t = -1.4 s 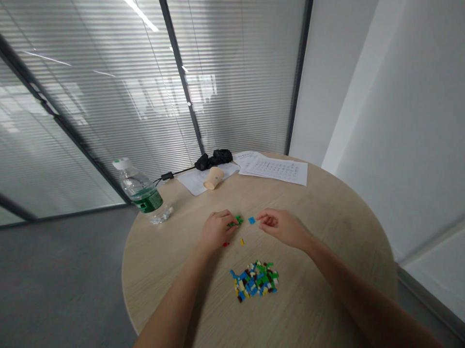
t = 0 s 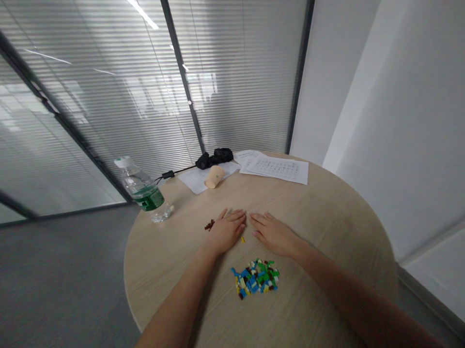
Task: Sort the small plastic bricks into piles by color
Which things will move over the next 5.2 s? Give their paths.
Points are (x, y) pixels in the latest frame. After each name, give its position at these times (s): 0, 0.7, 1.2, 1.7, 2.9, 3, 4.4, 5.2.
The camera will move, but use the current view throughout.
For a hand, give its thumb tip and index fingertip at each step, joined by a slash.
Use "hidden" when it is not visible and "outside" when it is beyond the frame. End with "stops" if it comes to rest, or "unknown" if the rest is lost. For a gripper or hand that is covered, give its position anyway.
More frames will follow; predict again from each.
small cream brick: hidden hidden hidden hidden (253, 267) (253, 266) (262, 219) hidden
left hand: (243, 225)/(249, 218) (232, 236)/(233, 243) (224, 244)/(232, 246) (218, 230)/(224, 231) (226, 227)/(231, 226) (227, 228)/(233, 227) (251, 228)/(254, 227) (239, 220)/(241, 219)
right hand: (254, 233)/(247, 220) (252, 259)/(247, 263) (254, 257)/(248, 261) (256, 252)/(249, 257) (259, 268)/(255, 268) (258, 268)/(255, 267) (261, 222)/(262, 220) (257, 247)/(254, 250)

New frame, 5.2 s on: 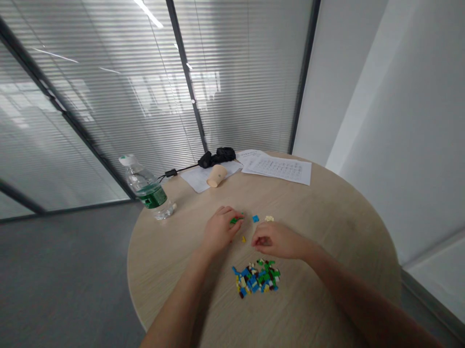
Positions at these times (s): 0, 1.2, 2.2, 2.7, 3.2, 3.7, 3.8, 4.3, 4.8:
small cream brick: hidden hidden (252, 263) (251, 249) (253, 226) (273, 213) (274, 216) (270, 217) hidden
left hand: (241, 219)/(243, 219) (236, 224)/(239, 225) (247, 263)/(253, 265) (244, 249)/(249, 253) (250, 225)/(252, 226) (254, 231)/(258, 228) (254, 236)/(258, 236) (253, 257)/(258, 258) (253, 262)/(259, 263)
right hand: (258, 247)/(255, 249) (273, 216)/(272, 217) (267, 219)/(265, 220) (262, 221)/(261, 223) (252, 225)/(254, 232) (273, 214)/(273, 215) (277, 215)/(276, 217) (272, 218)/(273, 219) (272, 215)/(272, 216)

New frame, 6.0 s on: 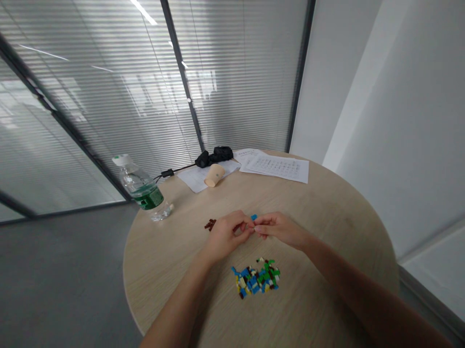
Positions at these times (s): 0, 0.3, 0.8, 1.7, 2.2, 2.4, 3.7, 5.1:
small brown brick: (257, 260) (257, 260) (257, 260) (257, 260) (257, 260) (255, 256) (255, 256) (255, 231)
small green brick: (254, 227) (254, 226) (234, 215) hidden hidden hidden hidden hidden
left hand: (251, 229)/(254, 231) (250, 230)/(254, 231) (232, 216)/(233, 217) (230, 215)/(231, 215) (231, 215)/(233, 216) (237, 218)/(239, 220) (237, 215)/(238, 215) (244, 220)/(244, 225)
right hand: (253, 230)/(250, 231) (253, 231)/(253, 229) (258, 220)/(253, 217) (259, 256)/(256, 258) (261, 260)/(257, 263) (259, 251)/(256, 252) (259, 226)/(257, 221) (256, 233)/(254, 236)

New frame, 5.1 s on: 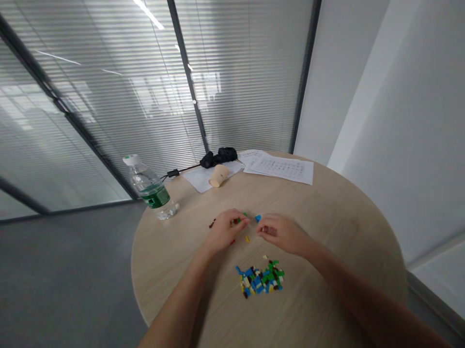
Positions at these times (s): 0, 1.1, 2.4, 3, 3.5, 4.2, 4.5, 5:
small cream brick: (265, 257) (265, 257) (265, 257) (265, 257) (265, 257) (263, 256) (263, 251) (274, 218)
small brown brick: (259, 231) (221, 219) hidden hidden hidden hidden hidden hidden
left hand: (248, 220)/(248, 225) (223, 218)/(224, 220) (255, 238)/(256, 238) (258, 237)/(257, 235) (250, 242)/(250, 242) (250, 237)/(249, 239) stops
right hand: (260, 233)/(258, 236) (263, 228)/(255, 221) (267, 236)/(265, 236) (271, 235)/(269, 236) (266, 239)/(262, 243) (267, 257)/(261, 259) (268, 253)/(264, 254) (276, 218)/(275, 220)

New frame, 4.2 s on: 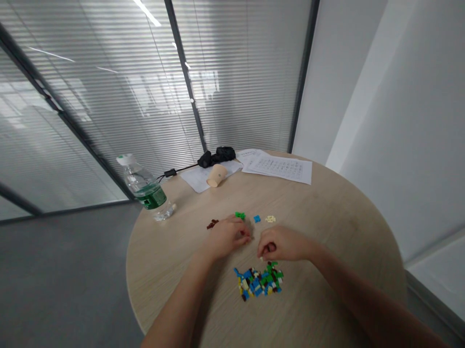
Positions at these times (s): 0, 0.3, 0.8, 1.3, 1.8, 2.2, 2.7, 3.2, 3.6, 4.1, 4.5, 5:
small cream brick: (262, 258) (262, 253) (272, 218) (270, 217) hidden hidden hidden hidden hidden hidden hidden hidden
small green brick: hidden hidden hidden hidden hidden hidden hidden (267, 269) (266, 268) (267, 263) (261, 223) (241, 217)
left hand: (249, 239)/(248, 240) (248, 240)/(248, 241) (249, 239)/(248, 241) (248, 238)/(247, 241) (248, 239)/(248, 241) (248, 238)/(247, 241) (248, 238)/(248, 240) (247, 236)/(248, 239) (246, 232)/(248, 235) (247, 229)/(248, 233) (256, 234)/(261, 231) (239, 216)/(240, 217)
right hand: (266, 259)/(259, 261) (267, 254)/(262, 255) (274, 219)/(274, 220) (273, 217)/(272, 216) (262, 243)/(260, 245) (275, 272)/(270, 268) (274, 273)/(265, 270) (272, 272)/(268, 272) (271, 270)/(269, 271) (274, 270)/(267, 268) (260, 231)/(262, 220) (259, 222)/(260, 214)

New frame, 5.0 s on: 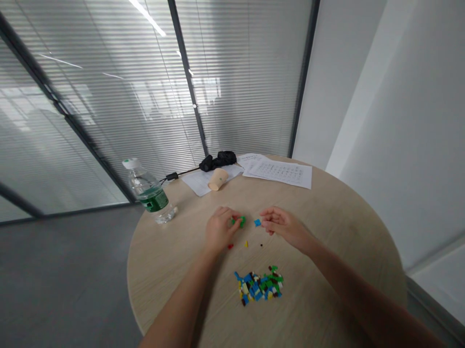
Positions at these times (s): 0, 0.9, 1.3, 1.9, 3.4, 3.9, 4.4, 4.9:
narrow blue brick: hidden hidden hidden hidden (261, 272) (261, 272) (261, 272) (262, 228)
right hand: (260, 225)/(261, 218) (265, 258)/(262, 256) (272, 287)/(267, 281) (273, 289)/(269, 284) (260, 226)/(262, 225) (260, 232)/(260, 233) (265, 270)/(257, 272) (266, 231)/(262, 231)

